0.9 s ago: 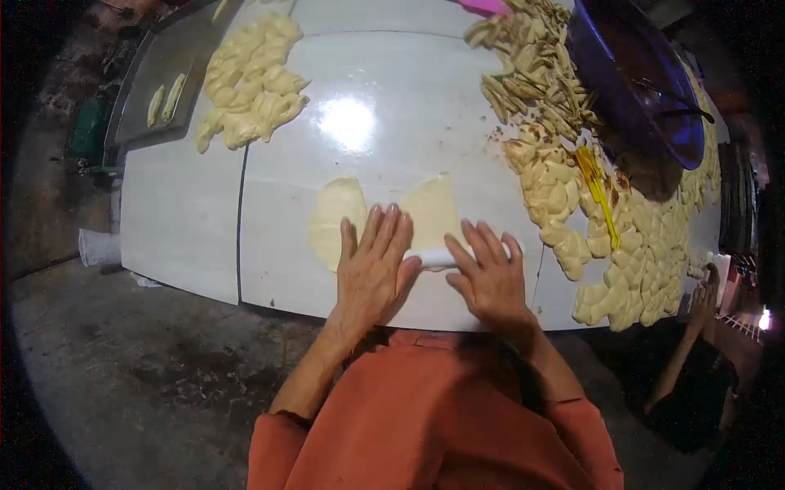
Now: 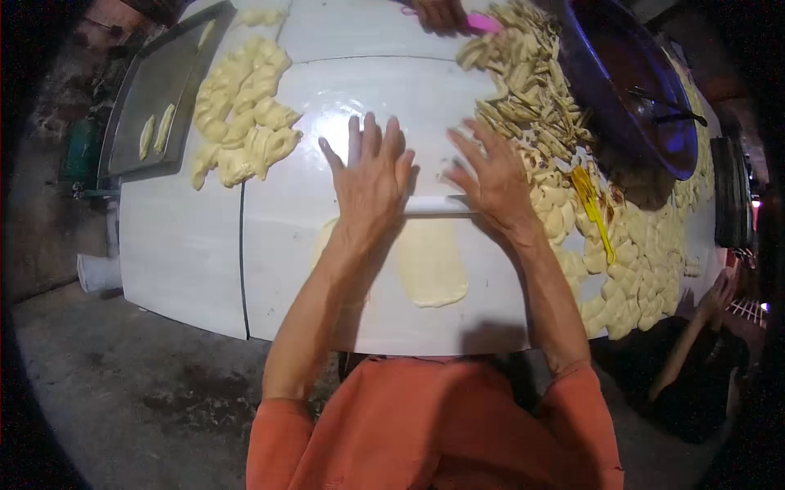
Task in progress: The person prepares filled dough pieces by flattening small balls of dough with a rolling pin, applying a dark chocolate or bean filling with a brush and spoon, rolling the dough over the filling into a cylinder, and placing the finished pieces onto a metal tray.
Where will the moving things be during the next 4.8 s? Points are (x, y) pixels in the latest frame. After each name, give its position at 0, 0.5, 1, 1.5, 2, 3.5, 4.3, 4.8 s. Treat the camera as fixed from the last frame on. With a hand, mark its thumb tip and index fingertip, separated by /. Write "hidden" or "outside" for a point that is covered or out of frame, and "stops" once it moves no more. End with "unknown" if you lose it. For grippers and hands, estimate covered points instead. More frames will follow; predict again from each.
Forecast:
white rolling pin: (435, 205) (497, 176) stops
yellow plastic spatula: (590, 202) (590, 202) (591, 200) (605, 200) (613, 112) (546, 233) (464, 275) (479, 258)
left hand: (406, 157)/(390, 123) (434, 251)/(423, 202) (429, 305)/(425, 262) (422, 331)/(420, 293) (421, 331)/(422, 310) (427, 321)/(424, 299) stops
right hand: (451, 175)/(456, 136) (431, 248)/(441, 192) (587, 218)/(600, 200) (601, 217)/(607, 204) (620, 117)/(620, 105) (562, 236)/(550, 214) (492, 278)/(490, 257) (495, 272)/(494, 248)

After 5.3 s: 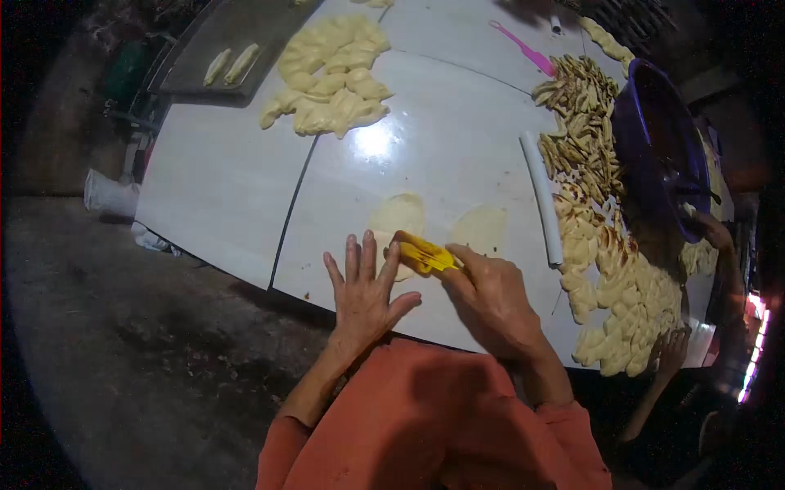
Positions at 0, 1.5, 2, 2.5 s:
yellow plastic spatula: (427, 255) (648, 172) (630, 171) (418, 238)
left hand: (418, 297)/(396, 245) (358, 286)/(353, 272) (373, 286)/(370, 276) (382, 287)/(377, 275)
right hand: (448, 273)/(451, 251) (659, 183)/(652, 177) (643, 182)/(634, 168) (446, 249)/(441, 228)

